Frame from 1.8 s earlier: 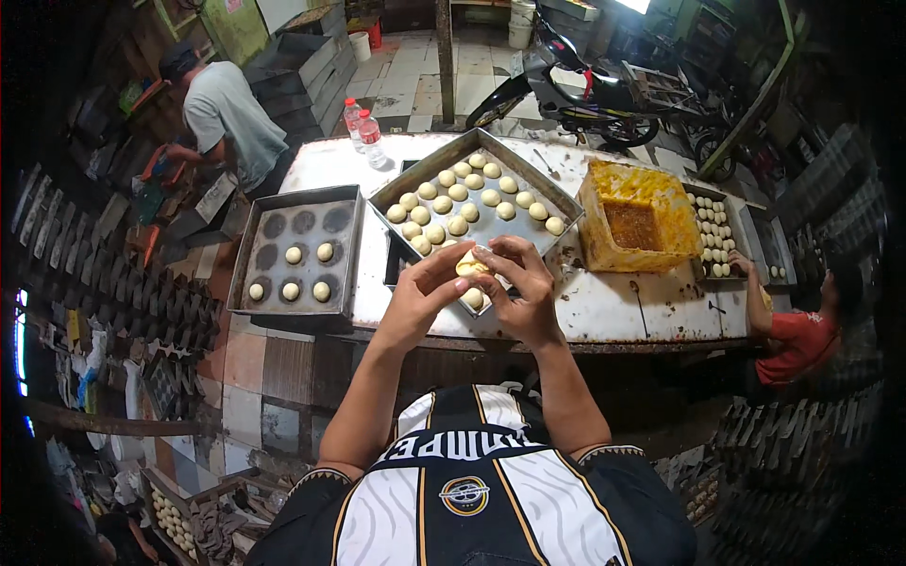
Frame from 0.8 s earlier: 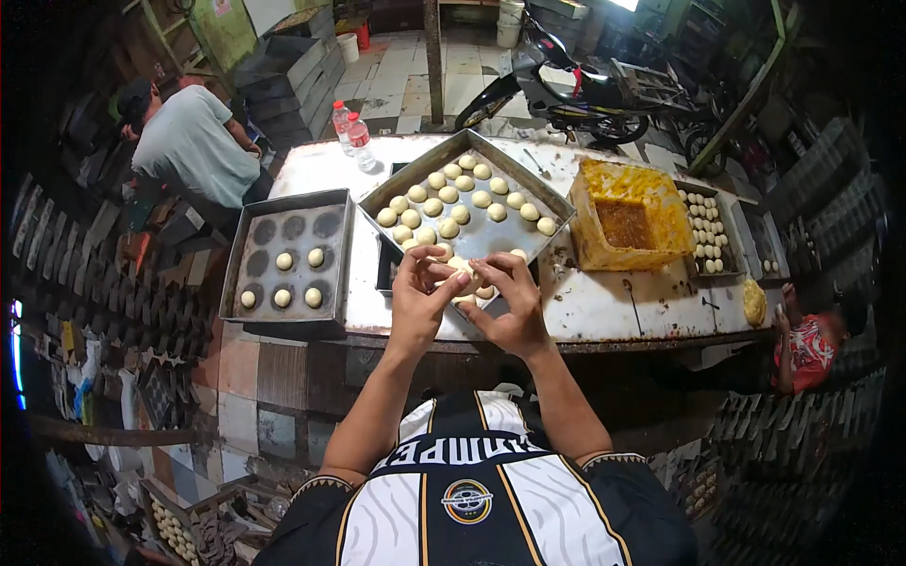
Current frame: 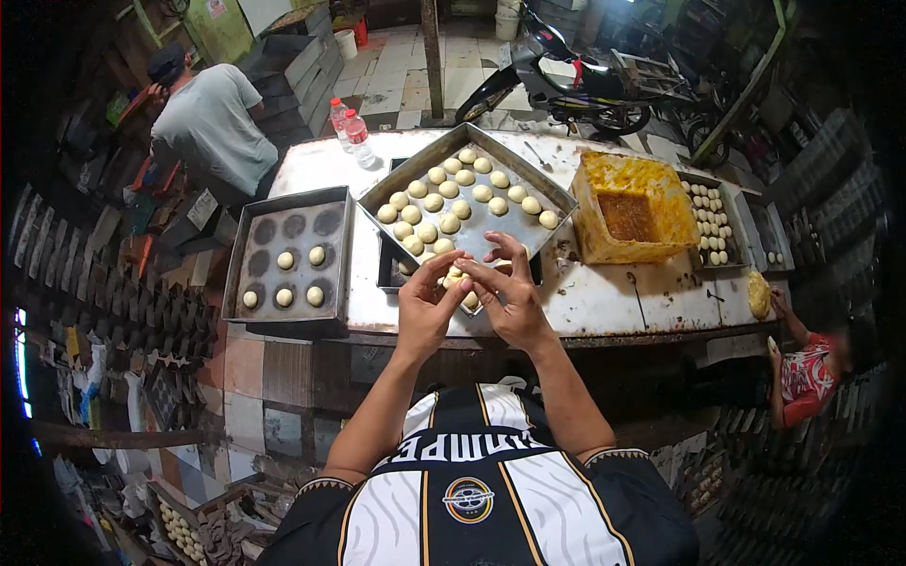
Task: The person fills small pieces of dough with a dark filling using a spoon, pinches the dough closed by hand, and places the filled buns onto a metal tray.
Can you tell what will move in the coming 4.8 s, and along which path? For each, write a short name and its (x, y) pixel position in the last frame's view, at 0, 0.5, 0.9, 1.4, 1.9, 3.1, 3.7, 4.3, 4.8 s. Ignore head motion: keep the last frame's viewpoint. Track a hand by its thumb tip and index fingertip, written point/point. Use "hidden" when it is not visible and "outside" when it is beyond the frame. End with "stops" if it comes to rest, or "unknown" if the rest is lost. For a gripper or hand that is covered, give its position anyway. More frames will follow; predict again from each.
pale dough ball: (459, 276) (471, 276) (473, 280) (475, 285) (476, 290) hidden (478, 301) (588, 285) (593, 271)
left hand: (471, 279)/(462, 250) (462, 277)/(462, 259) (462, 271)/(475, 252) (489, 343)/(487, 251) (473, 289)/(480, 261) (457, 311)/(460, 269) (485, 311)/(487, 264) (536, 316)/(541, 263) (581, 291)/(574, 269)
right hand: (473, 282)/(461, 261) (475, 275)/(470, 263) (469, 285)/(456, 275) (472, 291)/(462, 278) (476, 291)/(467, 277) (476, 286)/(467, 276) (496, 288)/(476, 275) (591, 283)/(585, 276) (587, 286)/(579, 277)

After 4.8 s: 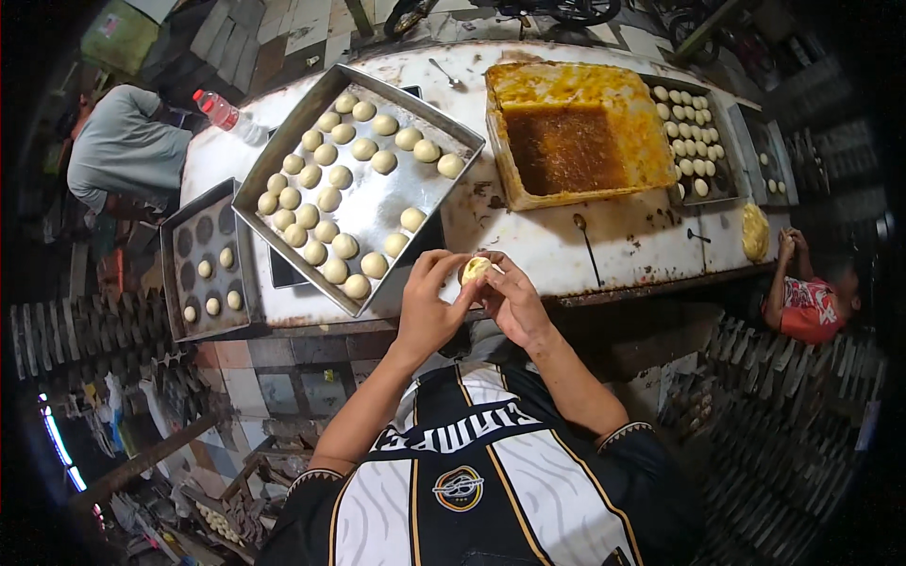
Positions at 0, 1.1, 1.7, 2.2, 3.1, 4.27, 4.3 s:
pale dough ball: (477, 270) (393, 300) (251, 383) outside (258, 559) hidden hidden
pale dough ball: (326, 231) (326, 231) (326, 231) (326, 231) (326, 231) (294, 215) (302, 222)
left hand: (477, 281)/(466, 252) (390, 298)/(396, 285) (255, 386)/(244, 372) (275, 544)/(293, 551) (240, 312)/(232, 301) (304, 206)/(312, 183) (317, 212)/(325, 191)
right hand: (492, 267)/(482, 253) (406, 295)/(395, 276) (252, 392)/(231, 335) (251, 402)/(230, 399) (358, 347)/(351, 329) (584, 261)/(601, 250) (584, 259)/(599, 250)

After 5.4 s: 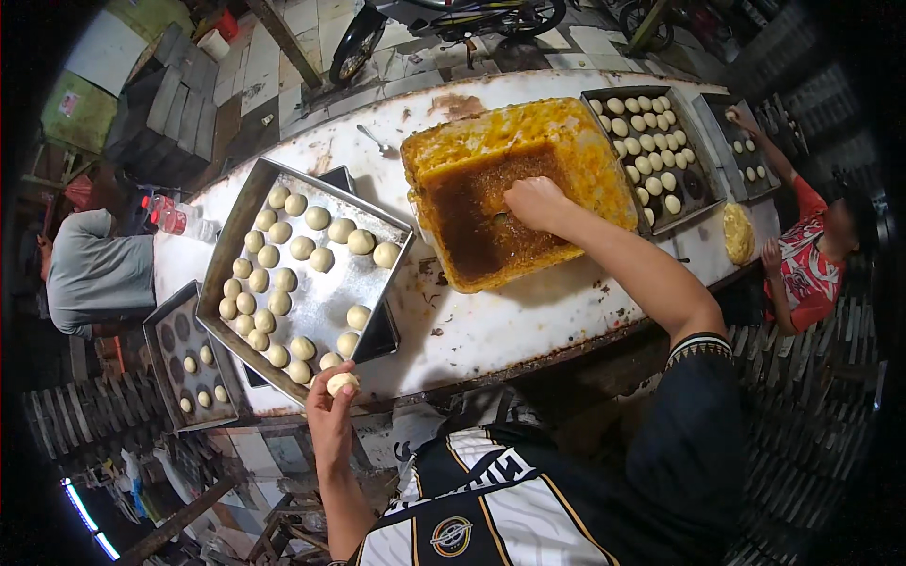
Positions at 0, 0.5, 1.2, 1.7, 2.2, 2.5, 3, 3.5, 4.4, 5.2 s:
pale dough ball: (341, 383) (362, 344) (480, 251) (415, 298) (394, 375) (347, 463) (329, 464) (467, 374) hidden hidden
pale dough ball: (347, 344) (347, 344) (347, 344) (347, 344) (347, 344) (347, 344) (347, 344) (347, 344) (349, 337) (224, 459)
metal spoon: (498, 212) (520, 214) (520, 266) (510, 301) (549, 310) (549, 310) (549, 310) (549, 310) (549, 310) hidden
left hand: (349, 382)/(343, 361) (380, 340)/(373, 321) (436, 228)/(482, 230) (364, 279)/(429, 276) (409, 407)/(390, 354) (332, 495)/(339, 452) (318, 486)/(331, 451) (433, 384)/(438, 362) (354, 332)/(344, 321) (226, 453)/(227, 447)
right hand: (523, 204)/(522, 203) (546, 207)/(539, 200) (555, 279)/(551, 262) (538, 326)/(532, 314) (441, 400)/(460, 342) (354, 491)/(358, 455) (326, 496)/(319, 504) (475, 363)/(478, 341) (512, 314)/(515, 308) (158, 378)/(143, 376)

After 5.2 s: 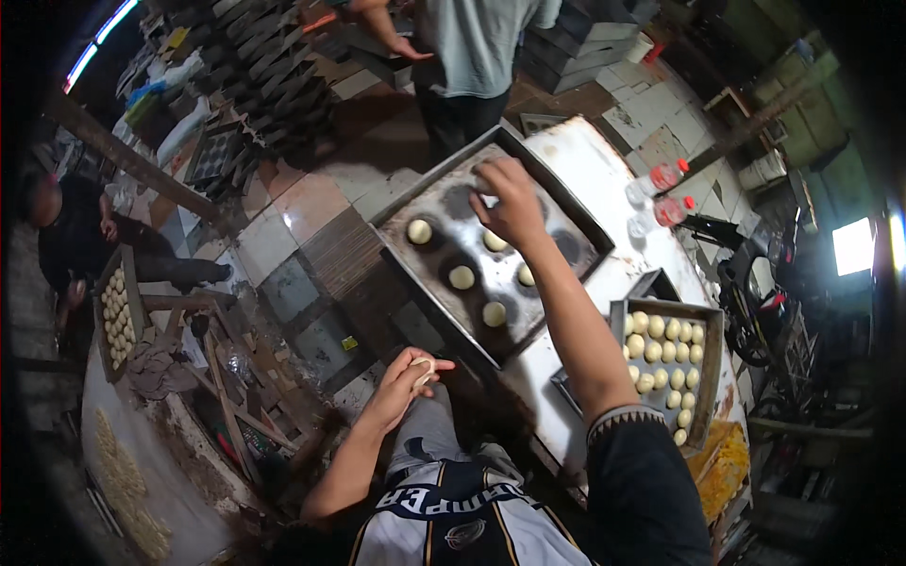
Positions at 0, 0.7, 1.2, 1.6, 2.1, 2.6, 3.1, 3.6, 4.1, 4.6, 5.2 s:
pale dough ball: (423, 369) (531, 391) (636, 479) (657, 496) (654, 491) (644, 491) (650, 492) (674, 492) (701, 491) (690, 491) (699, 502)
metal spoon: hidden hidden (653, 513) (671, 524) (697, 475) (699, 477) (701, 479) (703, 481) (721, 504) (690, 503) (652, 506)
left hand: (426, 361)/(431, 356) (532, 390)/(536, 365) (632, 481)/(635, 470) (655, 497)/(657, 489) (651, 496)/(656, 481) (644, 496)/(642, 485) (651, 491)/(650, 483) (673, 494)/(674, 482) (705, 474)/(699, 479) (702, 459)/(692, 478) (686, 511)/(702, 482)
right hand: (483, 201)/(482, 174) (558, 340)/(555, 321) (640, 512)/(644, 516) (660, 526)/(662, 525) (700, 477)/(697, 478) (689, 475)/(687, 476) (683, 476)/(680, 473) (701, 489)/(699, 482) (703, 509)/(713, 504) (672, 509)/(683, 503) (630, 515)/(644, 509)

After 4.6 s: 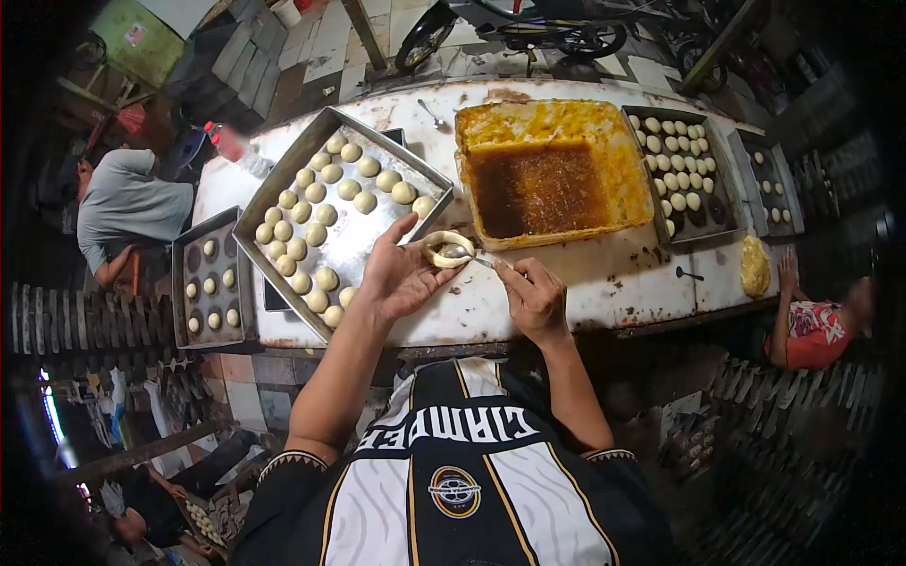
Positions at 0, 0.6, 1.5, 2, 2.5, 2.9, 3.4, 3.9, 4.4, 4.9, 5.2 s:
pale dough ball: (447, 249) (424, 259) (277, 365) (256, 354) (277, 355) (286, 340) (296, 334) (302, 332) (306, 332) (306, 323) (312, 331)
metal spoon: (473, 258) (569, 278) (563, 286) stops
left hand: (410, 211)/(457, 230) (439, 281)/(429, 229) (261, 370)/(269, 345) (245, 353)/(268, 326) (276, 362)/(273, 332) (288, 352)/(285, 322) (295, 341)/(290, 317) (294, 329)/(294, 316) (298, 314)/(287, 288) (299, 336)/(309, 302) (312, 340)/(312, 314)
right hand: (510, 277)/(499, 260) (568, 307)/(576, 286) (294, 369)/(294, 353) (264, 374)/(263, 352) (283, 352)/(291, 334) (291, 347)/(300, 325) (300, 335)/(307, 325) (304, 328)/(310, 322) (302, 342)/(293, 318) (309, 325)/(305, 315) (309, 328)/(308, 293)

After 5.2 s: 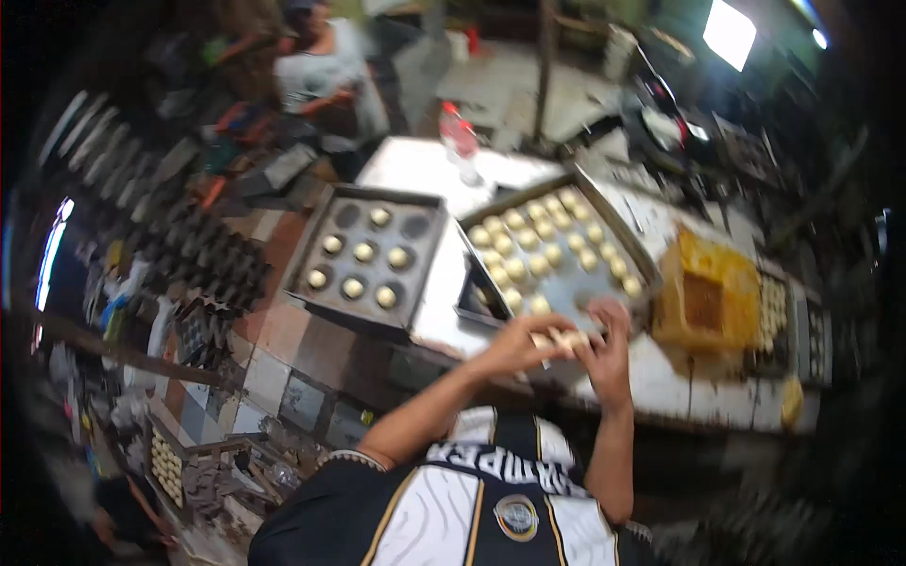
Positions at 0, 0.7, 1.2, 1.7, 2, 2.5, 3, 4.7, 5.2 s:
pale dough ball: (569, 341) (561, 335) (573, 335) (592, 339) (624, 344) hidden hidden (408, 225) (408, 225)
pale dough ball: (532, 308) (532, 308) (532, 308) (532, 308) (532, 308) (532, 308) (569, 314) (428, 310) (572, 319)
left hand: (565, 349)/(569, 326) (563, 314)/(567, 278) (573, 319)/(586, 294) (584, 315)/(594, 274) (633, 325)/(636, 299) (569, 322)/(584, 320) (561, 324)/(562, 313) (444, 322)/(442, 309) (577, 334)/(576, 322)
right hand: (572, 337)/(588, 307) (579, 330)/(568, 318) (582, 335)/(570, 318) (611, 337)/(597, 322) (642, 345)/(639, 334) (623, 380)/(627, 374) (652, 373)/(657, 367) (436, 272)/(431, 260) (644, 393)/(648, 382)

